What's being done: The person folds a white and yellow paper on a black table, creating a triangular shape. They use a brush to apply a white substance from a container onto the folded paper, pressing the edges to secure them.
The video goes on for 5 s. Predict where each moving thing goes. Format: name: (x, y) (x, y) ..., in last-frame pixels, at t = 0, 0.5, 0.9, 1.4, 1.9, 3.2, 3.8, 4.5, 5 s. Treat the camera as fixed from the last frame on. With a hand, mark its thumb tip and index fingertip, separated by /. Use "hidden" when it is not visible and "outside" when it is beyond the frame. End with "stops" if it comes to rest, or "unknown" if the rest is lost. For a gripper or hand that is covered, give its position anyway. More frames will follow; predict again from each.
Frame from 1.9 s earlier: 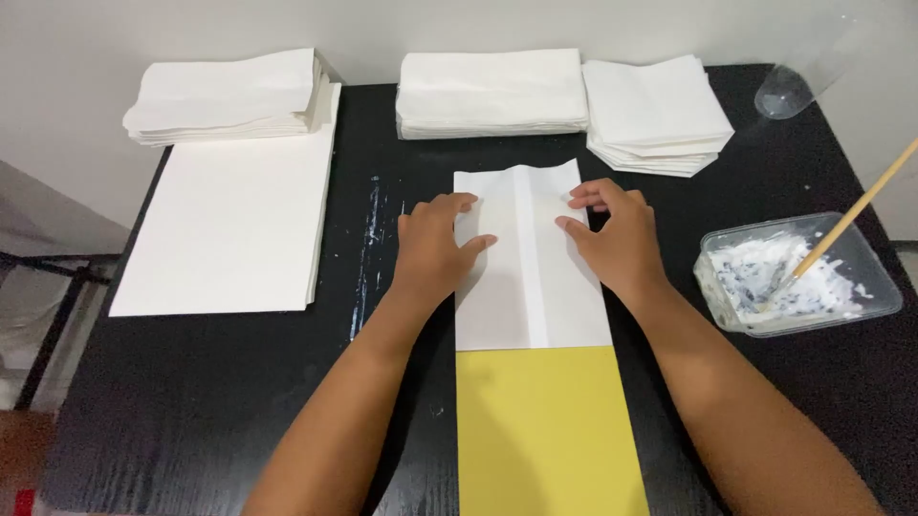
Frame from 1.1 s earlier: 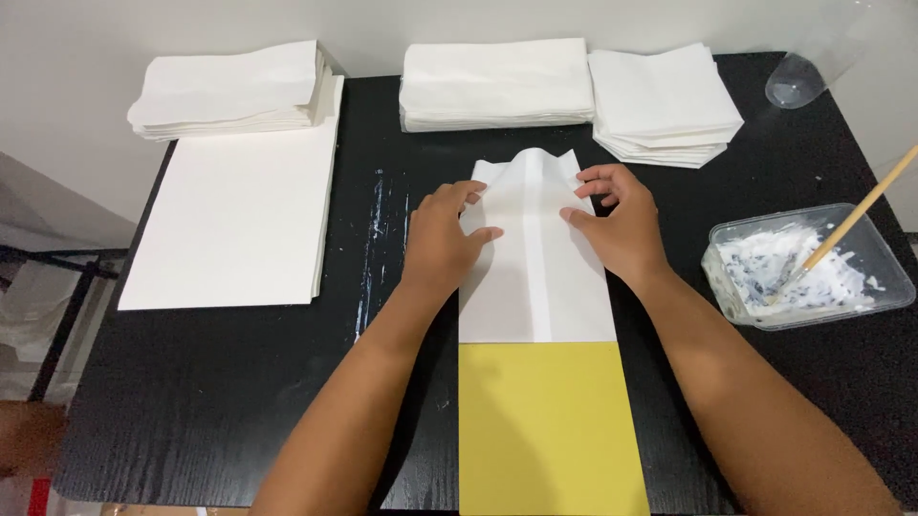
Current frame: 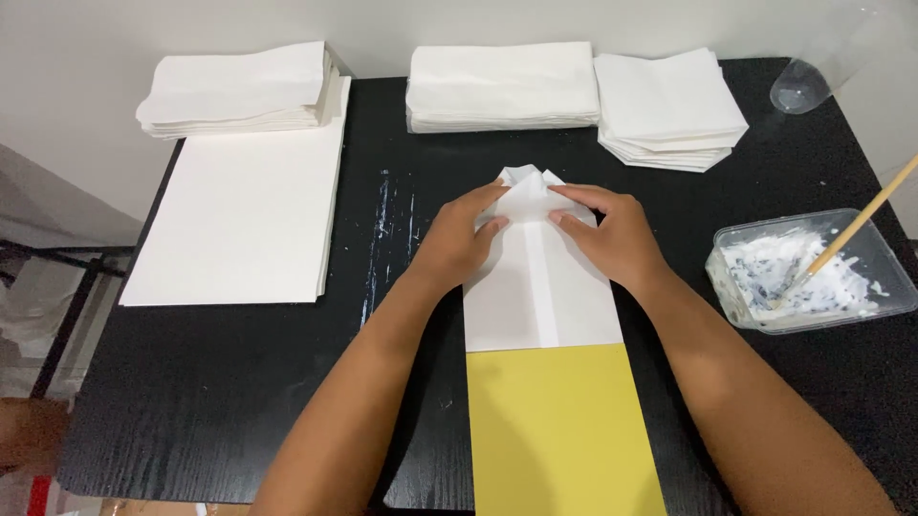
white paper wrapped around yellow card: (544, 322) (542, 334) (540, 335) stops
left hand: (503, 216)/(507, 188) (508, 238)/(520, 210) (509, 248)/(538, 227) (513, 267)/(531, 242) (521, 261)/(531, 236) (500, 254)/(521, 236) (512, 259)/(529, 240) (536, 278)/(546, 258) (537, 283)/(550, 267)
right hand: (557, 214)/(554, 188) (559, 236)/(557, 202) (562, 250)/(542, 229) (558, 265)/(545, 232) (555, 261)/(549, 222) (547, 226)/(568, 234) (558, 278)/(560, 201) (557, 273)/(538, 238) (552, 272)/(538, 230)

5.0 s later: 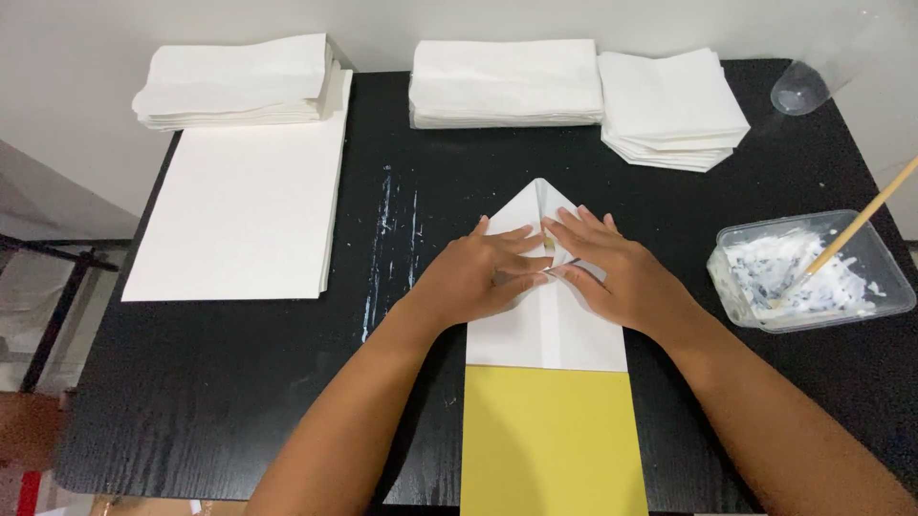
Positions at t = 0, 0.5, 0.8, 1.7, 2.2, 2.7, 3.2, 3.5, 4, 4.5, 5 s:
left hand: (544, 281)/(557, 265) (548, 279)/(552, 256) (542, 295)/(550, 279) (554, 292)/(560, 246) (549, 293)/(550, 265) (546, 293)/(561, 254) (539, 326)/(560, 284) (557, 243)/(538, 258) (560, 218)/(551, 177) (561, 350)/(559, 305) (561, 232)/(542, 177)
right hand: (557, 270)/(544, 228) (556, 277)/(537, 245) (555, 286)/(539, 243) (562, 285)/(555, 230) (513, 224)/(491, 204) (556, 208)/(556, 173) (574, 273)/(573, 234) (572, 282)/(567, 262) (570, 294)/(564, 257) stops

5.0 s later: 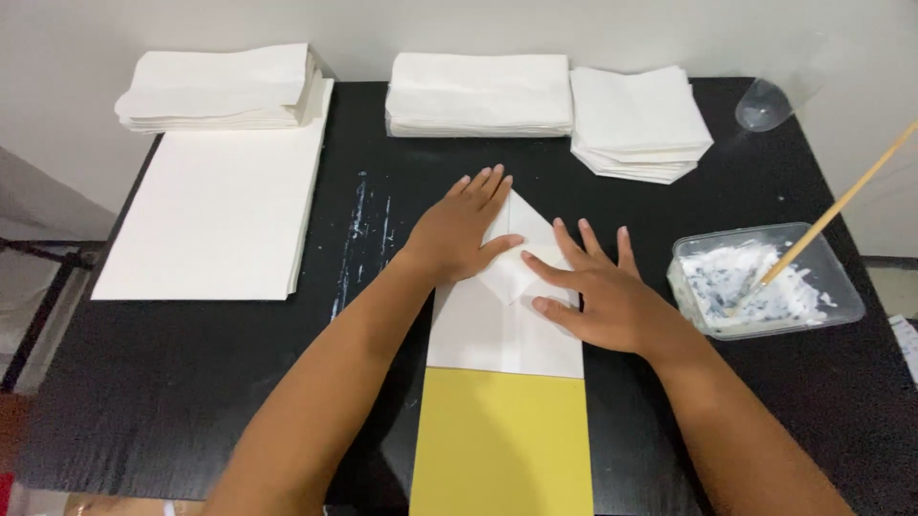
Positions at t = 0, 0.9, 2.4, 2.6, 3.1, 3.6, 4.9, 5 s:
left hand: (523, 239)/(508, 185) (528, 245)/(542, 214) (542, 296)/(548, 220) (513, 319)/(531, 266) (479, 294)/(499, 258) (502, 297)/(502, 276) (494, 286)/(500, 276) (497, 287)/(501, 276)
right hand: (529, 298)/(523, 261) (526, 330)/(525, 268) (544, 279)/(540, 257) (545, 281)/(541, 260) (553, 284)/(540, 250) (551, 283)/(538, 248) (512, 280)/(509, 271) (510, 275)/(505, 270)

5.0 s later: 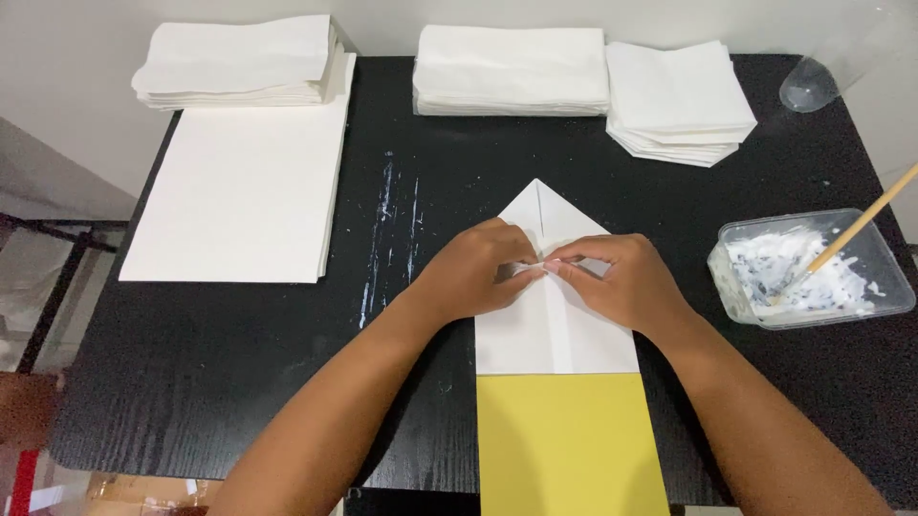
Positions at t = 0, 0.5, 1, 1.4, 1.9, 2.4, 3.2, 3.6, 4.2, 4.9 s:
white paper wrapped around yellow card: (556, 341) (554, 350) (554, 351) (558, 349) (556, 349) (559, 350) (561, 350) (561, 350) (563, 341) (551, 364)
left hand: (537, 274)/(541, 263) (534, 272)/(542, 254) (533, 270)/(537, 251) (536, 270)/(541, 256) (538, 276)/(541, 255) (541, 266)/(543, 248) (545, 274)/(562, 257) (560, 292)/(574, 246) (532, 271)/(513, 262) (541, 265)/(503, 223)
right hand: (551, 262)/(545, 257) (552, 254)/(547, 251) (552, 241)/(552, 240) (556, 239)/(554, 225) (560, 250)/(555, 229) (567, 240)/(564, 229) (591, 265)/(603, 225) (589, 265)/(602, 230) (599, 258)/(611, 226) (587, 280)/(607, 244)

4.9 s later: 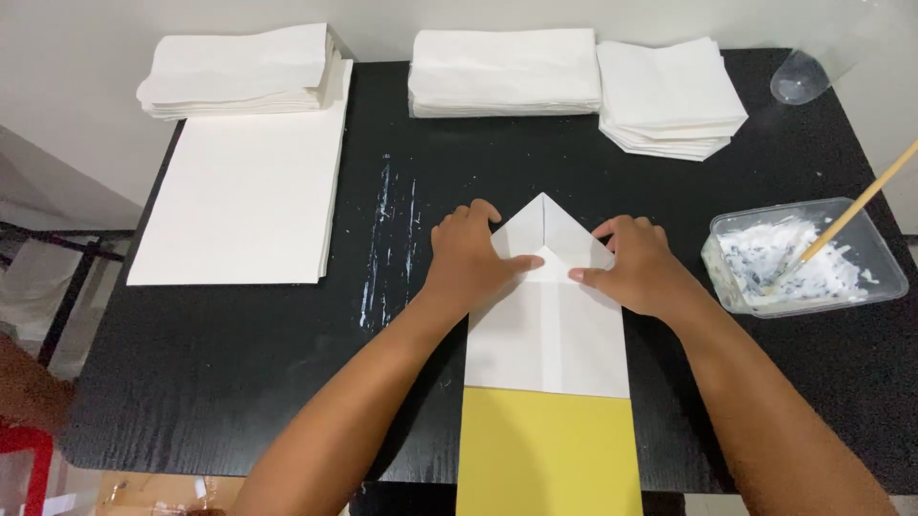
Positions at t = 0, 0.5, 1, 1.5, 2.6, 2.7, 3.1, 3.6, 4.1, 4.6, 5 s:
white paper wrapped around yellow card: (546, 358) (553, 390) (545, 395) (541, 384) (537, 395) (540, 392) (541, 390) (535, 396) (548, 387) stops
left hand: (535, 261)/(497, 221) (529, 302)/(497, 261) (527, 307)/(499, 261) (534, 279)/(518, 244) (538, 271)/(539, 249) (536, 269)/(537, 248) (524, 260)/(521, 246) (529, 250)/(527, 243) (519, 256)/(527, 244) (527, 260)/(531, 234) (523, 256)/(530, 233)
right hand: (581, 276)/(600, 241) (581, 316)/(593, 276) (568, 322)/(576, 282) (549, 300)/(549, 239) (539, 308)/(541, 241) (540, 305)/(542, 238) (541, 305)/(542, 239) (534, 311)/(533, 245) (550, 300)/(551, 234) (554, 298)/(557, 231) (555, 296)/(558, 231)

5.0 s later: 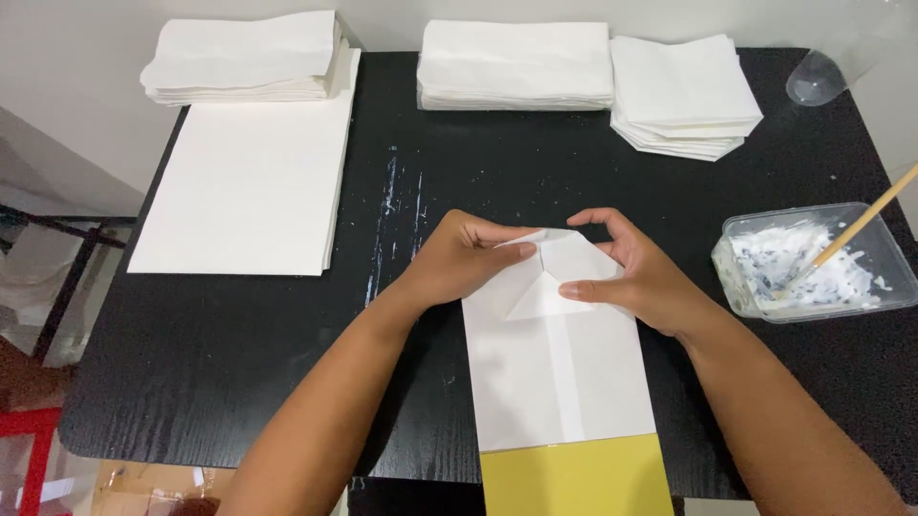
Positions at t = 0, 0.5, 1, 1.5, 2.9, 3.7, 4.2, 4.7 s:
white paper wrapped around yellow card: (559, 387) (562, 386) (560, 384) (560, 382) (562, 387) (558, 385) (553, 371) (549, 349)
left hand: (533, 250)/(541, 227) (541, 273)/(548, 241) (537, 260)/(546, 219) (539, 273)/(543, 228) (540, 281)/(545, 227) (532, 238)/(539, 217) (544, 254)/(542, 226) (561, 256)/(553, 201)
right hand: (564, 292)/(568, 226) (566, 289)/(572, 223) (565, 287)/(570, 220) (565, 284)/(571, 216) (567, 263)/(576, 215) (559, 273)/(574, 215) (586, 224)/(579, 202) (567, 231)/(583, 192)

